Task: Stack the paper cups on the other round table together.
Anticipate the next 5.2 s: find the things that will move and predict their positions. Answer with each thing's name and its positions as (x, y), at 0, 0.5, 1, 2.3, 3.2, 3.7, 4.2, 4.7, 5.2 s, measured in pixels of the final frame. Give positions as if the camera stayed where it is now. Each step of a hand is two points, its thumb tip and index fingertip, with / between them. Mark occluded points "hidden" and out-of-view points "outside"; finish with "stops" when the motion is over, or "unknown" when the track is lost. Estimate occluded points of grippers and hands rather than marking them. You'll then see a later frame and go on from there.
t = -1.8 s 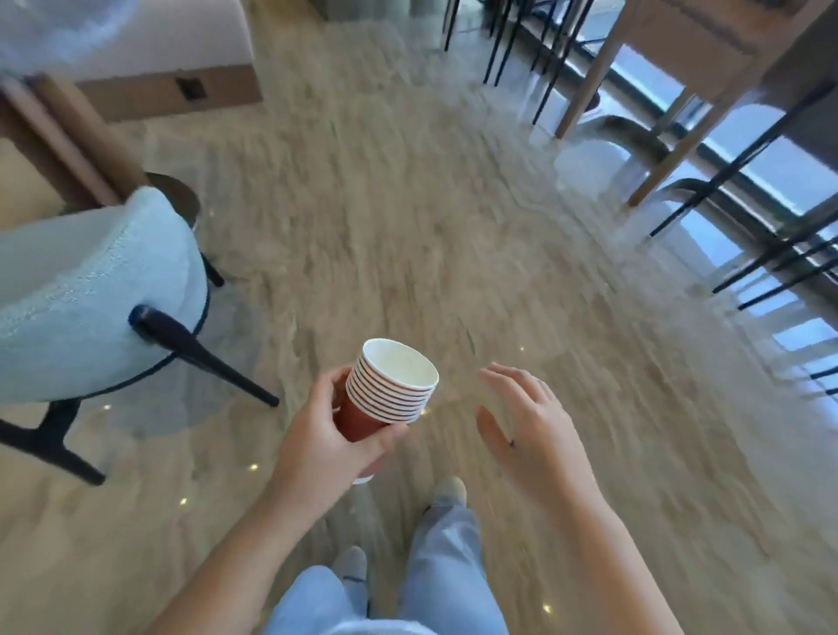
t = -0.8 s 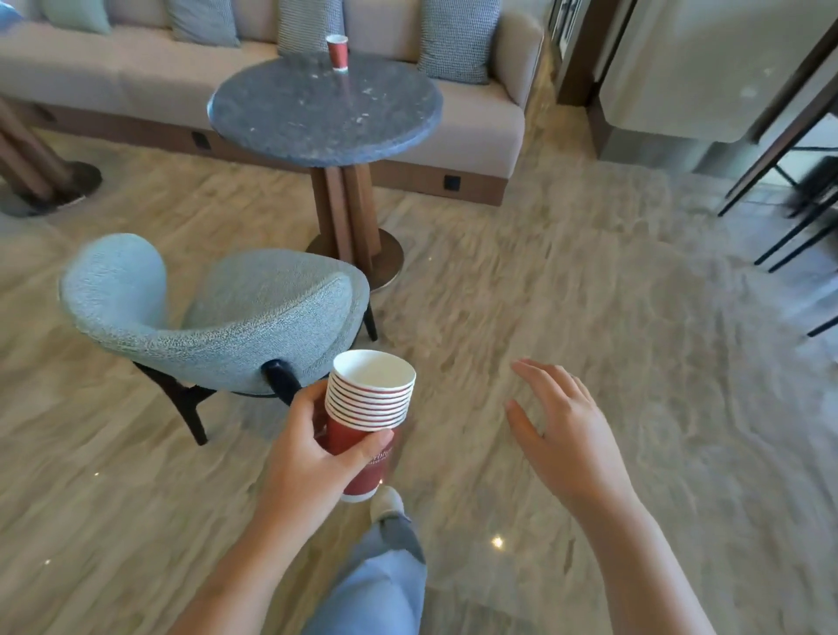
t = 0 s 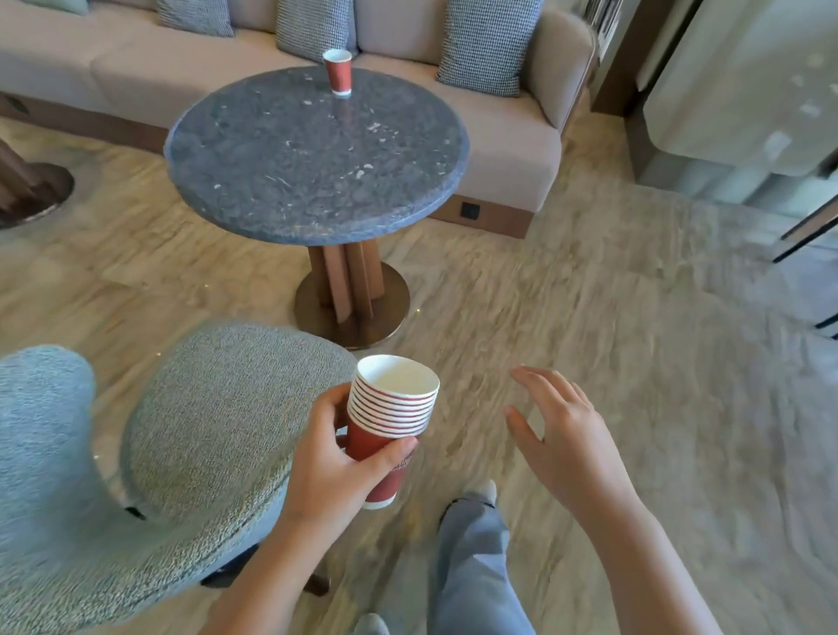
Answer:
stack of red paper cups: (389, 423) (517, 189) (470, 117) (372, 40) (344, 45) (359, 47) (374, 49) (378, 59) (379, 58)
red paper cup: (339, 72) (339, 72) (339, 72) (339, 72) (335, 71) (349, 78) (379, 70) (381, 22) (383, 23)
left hand: (411, 451)/(371, 391) (544, 204)/(501, 172) (486, 123)/(454, 108) (388, 37)/(354, 41) (355, 48)/(329, 41) (371, 52)/(345, 41) (390, 56)/(359, 43) (396, 65)/(357, 52) (396, 69)/(358, 49)
right hand: (508, 408)/(511, 371) (588, 202)/(586, 182) (537, 138)/(534, 123) (388, 50)/(376, 41) (336, 65)/(321, 47) (351, 70)/(337, 53) (384, 58)/(369, 43) (396, 7)/outside (398, 8)/outside

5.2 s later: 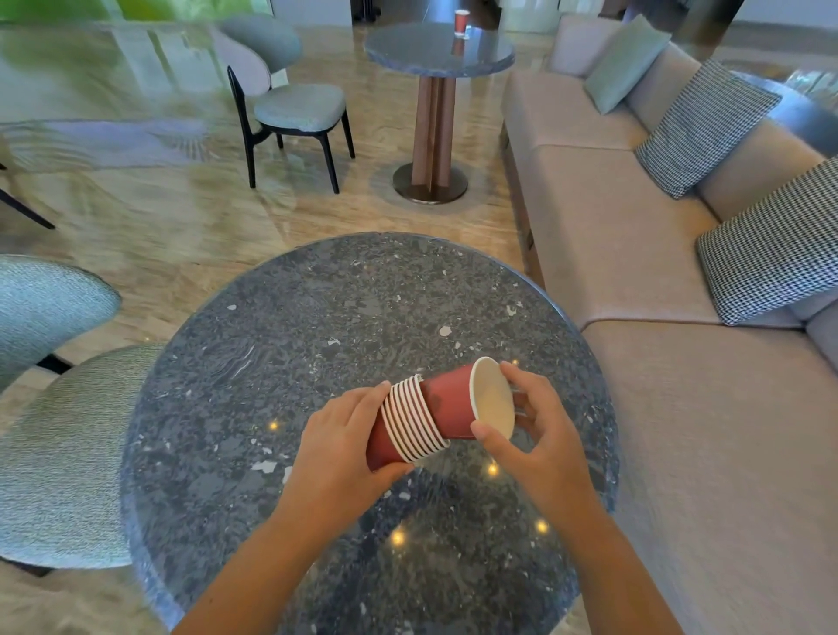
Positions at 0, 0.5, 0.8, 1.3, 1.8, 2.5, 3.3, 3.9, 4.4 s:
stack of red paper cups: (403, 423) (420, 435) (433, 436) (421, 435) (416, 462) (633, 570) outside (664, 318) (630, 241)
red paper cup: (469, 401) (467, 419) (460, 424) hidden hidden hidden hidden hidden hidden
left hand: (409, 467)/(387, 380) (433, 479)/(414, 381) (445, 487)/(433, 385) (430, 492)/(413, 400) (428, 515)/(408, 435) (645, 630)/(624, 530) outside (690, 347)/(645, 299) (652, 261)/(616, 232)
right hand: (473, 426)/(497, 362) (473, 439)/(478, 384) (465, 451)/(468, 391) (468, 443)/(470, 399) (509, 538)/(528, 497) outside/(775, 628) outside (746, 346)/(741, 317) (663, 249)/(653, 230)

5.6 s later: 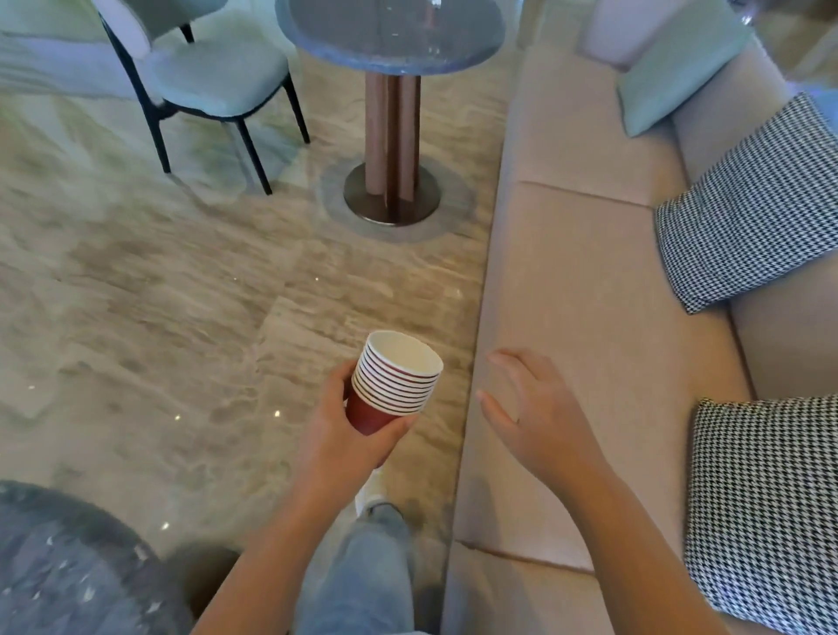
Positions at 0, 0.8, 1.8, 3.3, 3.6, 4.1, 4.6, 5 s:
stack of red paper cups: (390, 385) (342, 166) (397, 12) outside outside stops
left hand: (415, 421)/(366, 362) (360, 182)/(323, 147) (407, 28)/(389, 0) outside outside outside stops
right hand: (482, 396)/(488, 357) (418, 171)/(426, 152) (452, 31)/(455, 21) outside outside outside outside outside

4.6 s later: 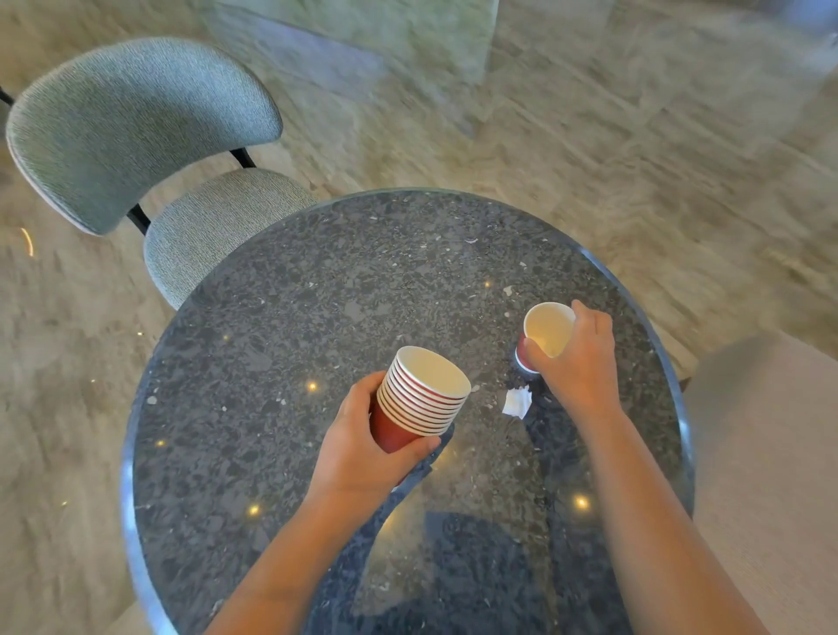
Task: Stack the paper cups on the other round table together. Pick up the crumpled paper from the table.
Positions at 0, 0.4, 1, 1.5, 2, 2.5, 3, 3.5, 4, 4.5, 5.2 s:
stack of red paper cups: (415, 402) (410, 437) (420, 485) (425, 496) (436, 525) (440, 537) (433, 518) (408, 470) (413, 449) (431, 463) (378, 536)
red paper cup: (543, 336) (570, 364) (547, 442) (500, 472) (481, 494) (480, 503) hidden hidden hidden hidden hidden
crumpled white paper: (517, 402) (517, 402) (517, 402) (517, 402) (517, 402) (517, 402) (517, 402) (517, 402) (513, 400) (515, 422) (484, 511)
left hand: (439, 442)/(399, 380) (432, 481)/(389, 403) (431, 535)/(400, 431) (429, 547)/(407, 438) (442, 591)/(428, 466) (451, 609)/(432, 471) (444, 586)/(423, 468) (417, 526)/(390, 430) (421, 498)/(394, 416) (436, 517)/(411, 426) (388, 597)/(361, 494)
right hand: (525, 339)/(577, 297) (543, 373)/(615, 337) (533, 481)/(617, 424) (493, 530)/(553, 443) (476, 553)/(498, 465) (478, 573)/(489, 478) (474, 533)/(484, 460) (516, 435)/(526, 413) (506, 407)/(513, 393) (516, 427)/(518, 423) (486, 514)/(484, 513)

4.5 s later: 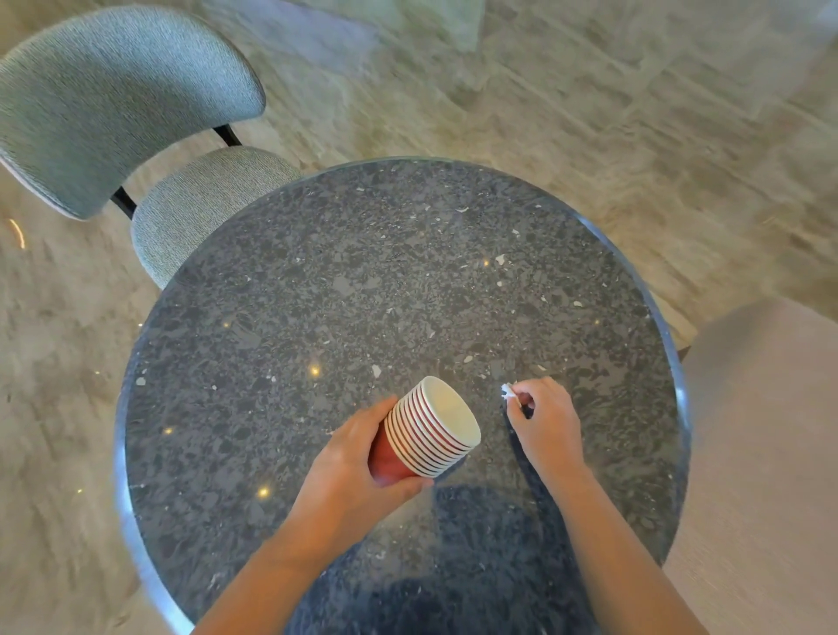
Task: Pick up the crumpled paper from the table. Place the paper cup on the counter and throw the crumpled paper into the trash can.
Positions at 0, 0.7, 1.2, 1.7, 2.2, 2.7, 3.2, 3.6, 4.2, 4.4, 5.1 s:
stack of red paper cups: (422, 432) (368, 504) (106, 572) outside outside outside outside outside outside outside outside
crumpled white paper: (509, 391) (477, 482) (296, 489) outside outside outside outside outside outside outside outside
left hand: (428, 484)/(400, 396) (379, 563)/(350, 463) outside/(99, 537) outside outside outside outside outside outside outside outside
right hand: (510, 397)/(512, 392) (480, 482)/(478, 481) (307, 486)/(301, 490) outside outside outside outside outside outside outside outside

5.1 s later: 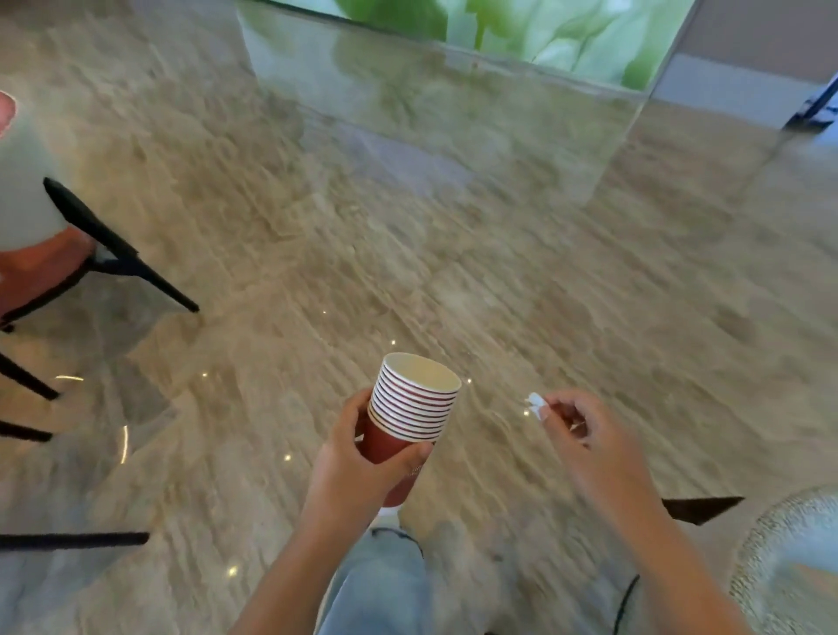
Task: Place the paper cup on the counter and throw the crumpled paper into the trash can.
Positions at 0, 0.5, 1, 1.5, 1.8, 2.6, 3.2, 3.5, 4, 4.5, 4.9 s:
stack of red paper cups: (406, 419) (478, 220) (689, 154) (763, 118) (789, 82) outside outside outside outside outside outside
crumpled white paper: (536, 403) (563, 226) (759, 182) outside outside outside outside outside outside outside outside
left hand: (429, 449)/(387, 390) (491, 238)/(471, 202) (689, 178)/(690, 137) (770, 122)/(758, 113) (797, 83)/(790, 75) outside outside outside outside outside outside
right hand: (534, 405)/(534, 414) (561, 236)/(558, 223) (752, 193)/(758, 179) outside outside outside outside outside outside outside outside

